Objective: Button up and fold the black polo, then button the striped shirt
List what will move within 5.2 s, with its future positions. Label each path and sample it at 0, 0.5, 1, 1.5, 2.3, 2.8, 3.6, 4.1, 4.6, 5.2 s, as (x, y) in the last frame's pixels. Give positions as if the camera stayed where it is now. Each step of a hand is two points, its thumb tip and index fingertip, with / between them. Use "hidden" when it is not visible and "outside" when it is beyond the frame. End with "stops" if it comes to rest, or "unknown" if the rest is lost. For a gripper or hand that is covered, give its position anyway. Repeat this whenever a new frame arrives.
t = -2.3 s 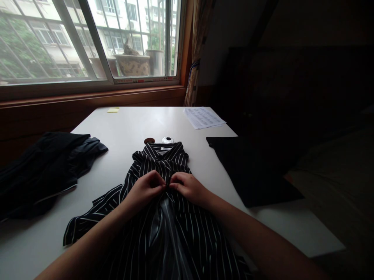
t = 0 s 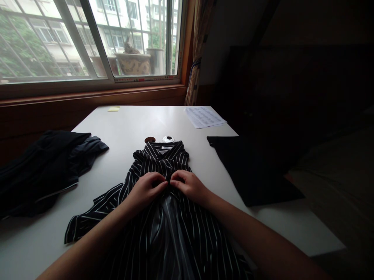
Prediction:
black shirt with white stripes: (166, 216) (166, 216) (166, 215) (165, 215) (170, 211) (169, 207) (168, 188) (165, 180) (165, 179) (164, 182)
left hand: (167, 183)/(166, 185) (163, 180)/(163, 182) (152, 177)/(151, 167) (137, 173)/(136, 161) (111, 145)/(114, 141) (131, 147)/(135, 140) (138, 151)/(138, 143) (138, 142)/(137, 136) (145, 141)/(145, 140) (152, 169)/(151, 171)
right hand: (172, 182)/(172, 184) (177, 177)/(173, 174) (184, 171)/(181, 169) (184, 171)/(183, 162) (211, 136)/(205, 131) (202, 138)/(198, 130) (188, 152)/(186, 144) (183, 143)/(182, 137) (185, 142)/(183, 135) (176, 151)/(176, 152)

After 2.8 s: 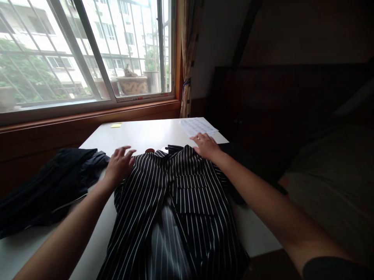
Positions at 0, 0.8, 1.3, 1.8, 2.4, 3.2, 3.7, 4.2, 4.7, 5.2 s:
black shirt with white stripes: (169, 210) (168, 195) (165, 188) (165, 186) (164, 188) (167, 187) (168, 187) stops
left hand: (134, 159)/(137, 152) (140, 162)/(140, 155) (139, 154)/(138, 149) (146, 152)/(146, 151) (153, 177)/(152, 179) (161, 174)/(162, 171) (161, 178)/(165, 175) (162, 177)/(164, 175) stops
right hand: (194, 147)/(190, 140) (184, 160)/(182, 153) (180, 152)/(178, 147) (181, 152)/(179, 145) (173, 160)/(173, 161) (170, 173)/(168, 174) (169, 171)/(168, 174) (167, 175)/(165, 176) stops

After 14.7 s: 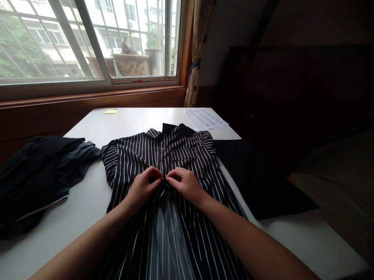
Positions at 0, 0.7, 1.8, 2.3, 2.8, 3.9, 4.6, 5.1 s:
black shirt with white stripes: (167, 191) (167, 192) (167, 191) (167, 192) (167, 192) (166, 199) (169, 204) (169, 203)
left hand: (162, 179)/(162, 178) (165, 180)/(166, 180) (163, 179)/(165, 178) (163, 179)/(165, 179) (163, 180)/(166, 180) (164, 182)/(159, 184) (158, 203)/(154, 204) (174, 210)/(163, 211)
right hand: (168, 179)/(167, 179) (169, 177)/(168, 177) (169, 181)/(167, 179) (167, 180)/(168, 178) (168, 179)/(168, 178) (174, 194)/(181, 197) (183, 204)/(184, 201) (181, 201)/(184, 201)

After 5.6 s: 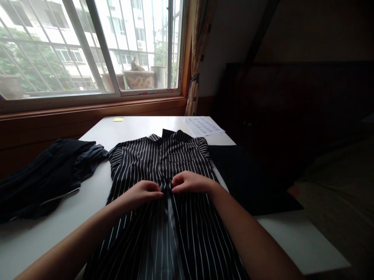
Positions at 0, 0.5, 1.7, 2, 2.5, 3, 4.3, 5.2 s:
right hand: (174, 193)/(175, 192) (171, 196)/(172, 195) (170, 194)/(169, 194) (170, 193)/(169, 192) (169, 193)/(168, 193) (169, 193)/(168, 193) (169, 191)/(167, 190) (167, 196)/(166, 195)

